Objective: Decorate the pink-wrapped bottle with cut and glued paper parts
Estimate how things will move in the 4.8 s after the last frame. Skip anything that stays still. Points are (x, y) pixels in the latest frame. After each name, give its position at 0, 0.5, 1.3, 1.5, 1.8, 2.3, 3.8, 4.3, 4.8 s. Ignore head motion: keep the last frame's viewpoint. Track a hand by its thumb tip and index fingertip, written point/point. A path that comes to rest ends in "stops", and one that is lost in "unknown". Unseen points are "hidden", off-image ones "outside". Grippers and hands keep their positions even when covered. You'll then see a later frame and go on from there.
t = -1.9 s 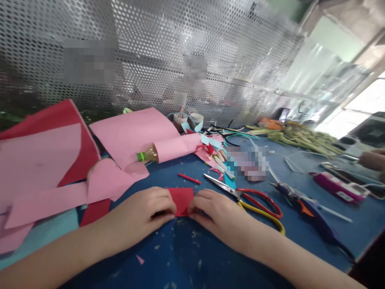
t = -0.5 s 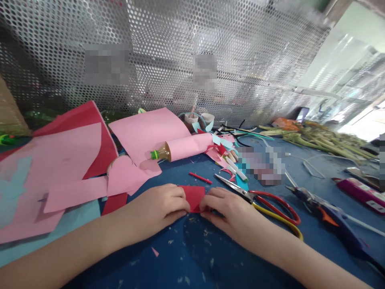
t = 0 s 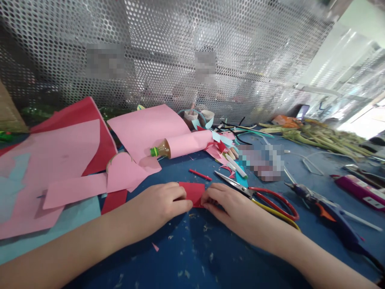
left hand: (183, 205)/(187, 209) (184, 203)/(188, 209) (184, 203)/(185, 209) (186, 203)/(188, 206) (182, 201)/(184, 207) (186, 200)/(186, 206) (184, 197)/(185, 203) stops
right hand: (207, 203)/(203, 210) (214, 249)/(233, 267) (205, 205)/(202, 210) (205, 203)/(201, 208) (204, 203)/(201, 207) (205, 203)/(201, 208) (205, 199)/(202, 205) (204, 201)/(201, 203) (203, 197)/(199, 201)

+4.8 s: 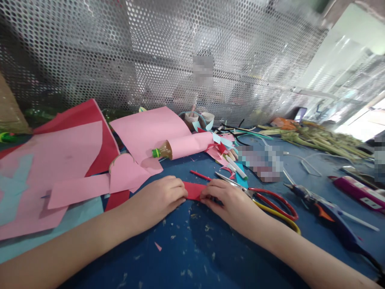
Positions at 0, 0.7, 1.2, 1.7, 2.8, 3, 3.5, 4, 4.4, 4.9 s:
left hand: (186, 197)/(186, 203) (183, 194)/(186, 197) (185, 193)/(184, 199) (186, 192)/(188, 197) (183, 192)/(189, 194) (183, 193)/(187, 198) (185, 192)/(187, 195) (183, 192)/(187, 195) (187, 189)/(189, 194) (185, 189)/(186, 192)
right hand: (204, 197)/(201, 202) (204, 195)/(201, 201) (206, 196)/(202, 202) (205, 195)/(202, 198) (205, 194)/(201, 199) (205, 193)/(200, 197) stops

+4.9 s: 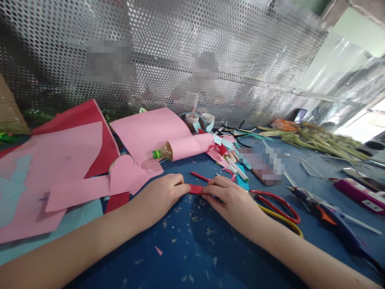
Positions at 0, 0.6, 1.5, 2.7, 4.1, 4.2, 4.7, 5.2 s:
left hand: (186, 191)/(187, 194) (186, 190)/(186, 196) (185, 187)/(188, 193) (186, 188)/(189, 190) (186, 178)/(188, 177) (187, 178)/(189, 175) (187, 178)/(190, 174) (188, 181)/(187, 180)

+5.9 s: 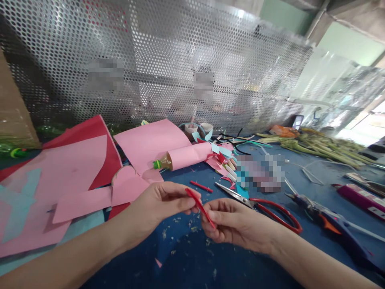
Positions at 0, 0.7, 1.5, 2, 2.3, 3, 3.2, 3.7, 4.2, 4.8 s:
small red paper piece: (201, 208) (200, 208) (199, 195) (200, 194) (200, 188) (201, 190) (200, 191) (200, 193) (201, 195) (194, 197)
left hand: (197, 202)/(201, 198) (198, 202)/(195, 203) (193, 193)/(196, 194) (191, 193)/(194, 191) (190, 190)/(192, 189) (191, 195)/(194, 191) (188, 196)/(192, 193) (191, 195)/(195, 194) stops
right hand: (207, 214)/(207, 221) (204, 216)/(201, 227) (203, 205)/(203, 213) (204, 204)/(205, 209) (208, 197)/(208, 197) (212, 197)/(210, 195) (212, 196)/(211, 197) (210, 197)/(208, 200) (210, 202)/(210, 205) (199, 204)/(201, 209)

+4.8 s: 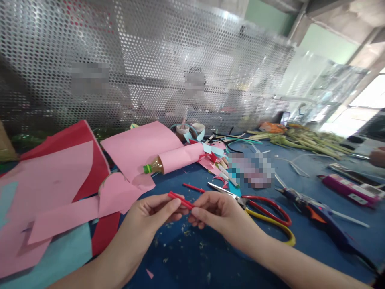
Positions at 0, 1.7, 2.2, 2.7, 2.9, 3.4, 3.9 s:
small red paper piece: (183, 201) (174, 204) (177, 203) (177, 204) (176, 205) (177, 204) (171, 198)
dark blue hot glue gun: (311, 209) (336, 112) (315, 140) (301, 157) (297, 163) (293, 155) (215, 193)
left hand: (181, 201)/(182, 201) (176, 199)/(177, 200) (178, 200)/(178, 199) (179, 201)/(178, 200) (180, 203)/(178, 201) (177, 199)/(178, 200) (171, 195)/(173, 199)
right hand: (187, 209)/(190, 214) (315, 118)/(323, 118) unknown

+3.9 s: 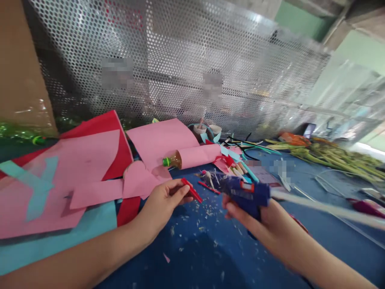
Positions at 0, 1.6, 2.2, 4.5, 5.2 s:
small red paper piece: (192, 191) (196, 198) (198, 203) (192, 194) (189, 189)
dark blue hot glue gun: (244, 192) (240, 215) (241, 214) (240, 219) (238, 219)
left hand: (194, 188)/(194, 192) (196, 195)/(200, 199) (197, 197)/(193, 196) (192, 189)/(188, 187) (187, 186)/(182, 182)
right hand: (228, 208)/(223, 205) (234, 227)/(224, 212) (235, 228)/(222, 215) (234, 226)/(224, 214) (237, 229)/(225, 222)

